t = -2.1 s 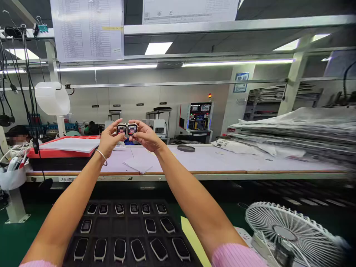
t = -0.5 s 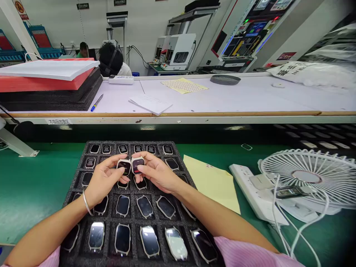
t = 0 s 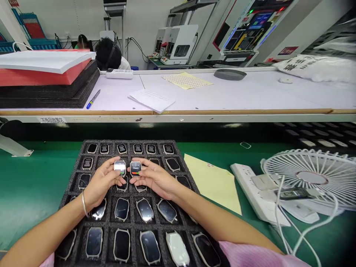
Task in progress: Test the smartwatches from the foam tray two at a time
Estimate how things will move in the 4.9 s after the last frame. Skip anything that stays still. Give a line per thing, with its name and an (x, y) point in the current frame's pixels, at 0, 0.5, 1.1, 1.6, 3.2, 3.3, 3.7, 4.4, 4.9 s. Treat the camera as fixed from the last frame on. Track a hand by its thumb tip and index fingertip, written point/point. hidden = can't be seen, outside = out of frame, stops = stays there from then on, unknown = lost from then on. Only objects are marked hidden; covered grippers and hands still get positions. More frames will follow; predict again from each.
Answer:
silver smartwatch body: (120, 168) (120, 168) (119, 173) (101, 162) (110, 163) hidden hidden hidden hidden
silver smartwatch body: (136, 168) (138, 168) (138, 169) (118, 166) (122, 164) stops
silver smartwatch body: (155, 162) (155, 162) (155, 162) (155, 162) hidden hidden (112, 156) (113, 159) (114, 159)
silver smartwatch body: (173, 164) (173, 164) (173, 164) (173, 164) (132, 144) (127, 150) (125, 158) stops
left hand: (123, 169)/(121, 158) (119, 163)/(121, 159) (128, 176)/(126, 166) (104, 168)/(105, 157) unknown
right hand: (137, 173)/(133, 161) (136, 170)/(133, 162) (137, 169)/(134, 162) (121, 174)/(115, 161) (130, 140)/(129, 142) (124, 150)/(123, 148) (128, 161)/(123, 152) stops

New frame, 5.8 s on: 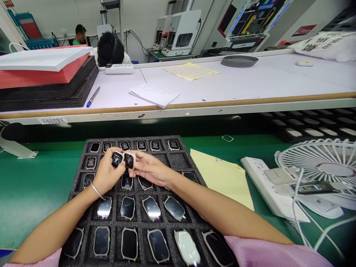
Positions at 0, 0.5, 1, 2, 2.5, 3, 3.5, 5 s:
silver smartwatch body: (129, 160) (129, 161) (130, 161) (133, 152) (136, 155) stops
left hand: (123, 162)/(121, 152) (122, 162)/(122, 152) (122, 162)/(121, 152) (125, 157)/(121, 149) (121, 150)/(121, 144) (125, 157)/(122, 150) stops
right hand: (134, 165)/(125, 154) (133, 165)/(125, 154) (134, 165)/(125, 155) (135, 154)/(129, 148) (135, 158)/(132, 148) (134, 158)/(132, 149) (135, 161)/(131, 149) (133, 153)/(131, 151)

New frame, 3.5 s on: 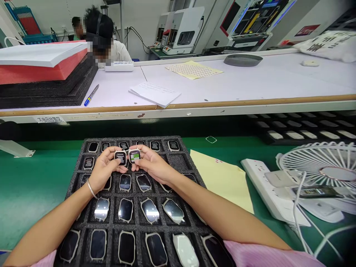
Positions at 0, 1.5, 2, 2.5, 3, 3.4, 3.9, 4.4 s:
right hand: (133, 162)/(130, 149) (132, 154)/(130, 152) stops

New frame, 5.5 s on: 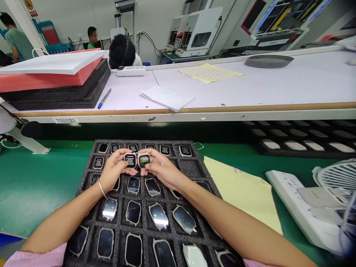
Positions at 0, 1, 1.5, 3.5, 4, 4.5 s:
silver smartwatch body: (130, 160) (132, 161) (132, 161) (131, 185) (134, 151) (137, 150)
silver smartwatch body: (144, 160) (145, 161) (145, 160) hidden (153, 155) (154, 151)
left hand: (130, 162)/(130, 152) (131, 156)/(131, 155) (132, 163)/(132, 155) (146, 207)/(136, 152) (144, 158)/(135, 141) (140, 156)/(137, 141)
right hand: (144, 167)/(139, 153) (144, 154)/(140, 155) (141, 163)/(140, 155) outside/(191, 209) (156, 149)/(150, 145) (157, 145)/(151, 143)

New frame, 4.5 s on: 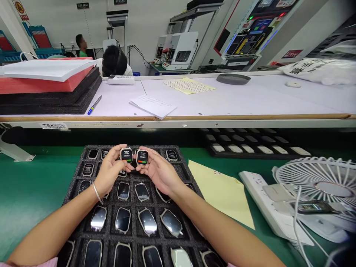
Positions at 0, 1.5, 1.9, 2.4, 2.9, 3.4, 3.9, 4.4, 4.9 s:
silver smartwatch body: (126, 156) (127, 156) (125, 161) (126, 175) (127, 174) (131, 178) (131, 177) (128, 161) (115, 52)
silver smartwatch body: (142, 156) (141, 158) (142, 167) (145, 178) (144, 175) (149, 177) (147, 177) (146, 164) (152, 44)
left hand: (129, 161)/(127, 147) (130, 163)/(127, 147) (130, 168)/(126, 152) (132, 186)/(127, 163) (132, 183)/(127, 164) (131, 181)/(131, 166) (130, 181)/(131, 165) (131, 174)/(128, 148) (129, 76)/(113, 19)
right hand: (145, 150)/(140, 149) (143, 166)/(140, 150) (143, 177)/(142, 159) (146, 190)/(144, 167) (144, 184)/(143, 164) (145, 180)/(145, 167) (144, 184)/(144, 167) (153, 155)/(144, 150) (154, 55)/(151, 21)

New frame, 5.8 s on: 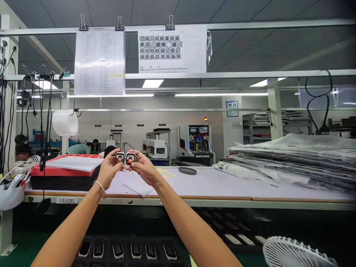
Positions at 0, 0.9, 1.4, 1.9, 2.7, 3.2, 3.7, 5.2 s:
silver smartwatch body: (120, 158) (121, 159) (120, 215) (122, 238) (120, 253) (119, 251) (121, 253) outside
silver smartwatch body: (131, 158) (132, 159) (131, 216) (134, 238) (133, 257) (135, 256) (136, 256) outside
left hand: (125, 163)/(120, 150) (126, 164)/(121, 150) (125, 221)/(122, 203) (125, 242)/(123, 227) (122, 256)/(120, 242) (116, 246)/(119, 240) (121, 248)/(121, 243) outside
right hand: (131, 165)/(130, 153) (132, 166)/(130, 153) (133, 224)/(129, 207) (135, 244)/(131, 230) (133, 263)/(131, 249) (133, 254)/(131, 247) (133, 258)/(132, 247) outside

